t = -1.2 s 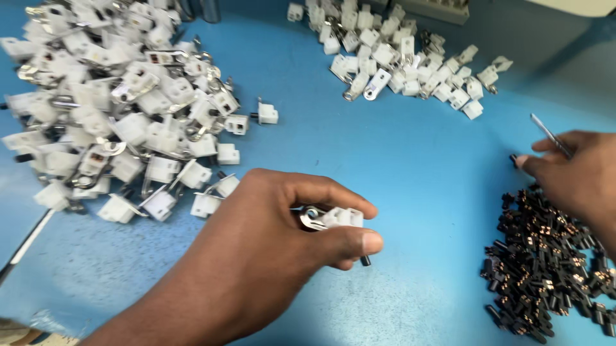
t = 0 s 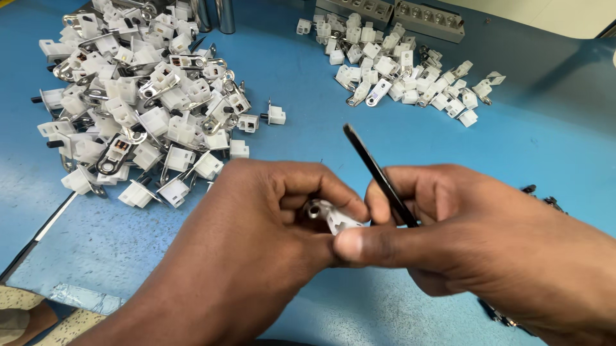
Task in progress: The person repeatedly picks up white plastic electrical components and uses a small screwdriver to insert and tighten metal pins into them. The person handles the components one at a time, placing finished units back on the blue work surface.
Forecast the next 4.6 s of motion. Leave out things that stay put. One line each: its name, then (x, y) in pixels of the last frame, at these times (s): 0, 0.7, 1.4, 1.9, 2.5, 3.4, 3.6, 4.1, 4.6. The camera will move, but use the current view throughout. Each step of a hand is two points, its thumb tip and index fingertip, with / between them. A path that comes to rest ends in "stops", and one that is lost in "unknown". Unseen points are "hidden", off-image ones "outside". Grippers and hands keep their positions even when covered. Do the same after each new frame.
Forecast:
white plastic component with metal tab: (334, 220) (333, 206) (351, 204) (363, 196) (169, 81) hidden hidden hidden hidden
metal tweezers: (382, 178) (430, 189) (486, 108) (490, 101) (418, 89) (531, 126) (525, 122) (550, 117) (492, 296)
small black pin with copper contacts: hidden (357, 203) (376, 202) hidden hidden hidden hidden hidden hidden
white plastic component with metal tab: (379, 92) (379, 92) (379, 92) (379, 92) (379, 92) hidden hidden hidden (422, 341)
left hand: (363, 249)/(362, 235) (369, 238)/(343, 219) (390, 234)/(365, 217) (404, 221)/(379, 214) (214, 116)/(202, 81) outside outside outside (485, 286)/(480, 308)
right hand: (343, 220)/(383, 225) (425, 119)/(394, 143) (450, 104)/(435, 102) (417, 63)/(417, 62) (394, 96)/(388, 98) (506, 141)/(538, 143) (506, 137)/(534, 136) (522, 130)/(532, 145) outside/(491, 302)

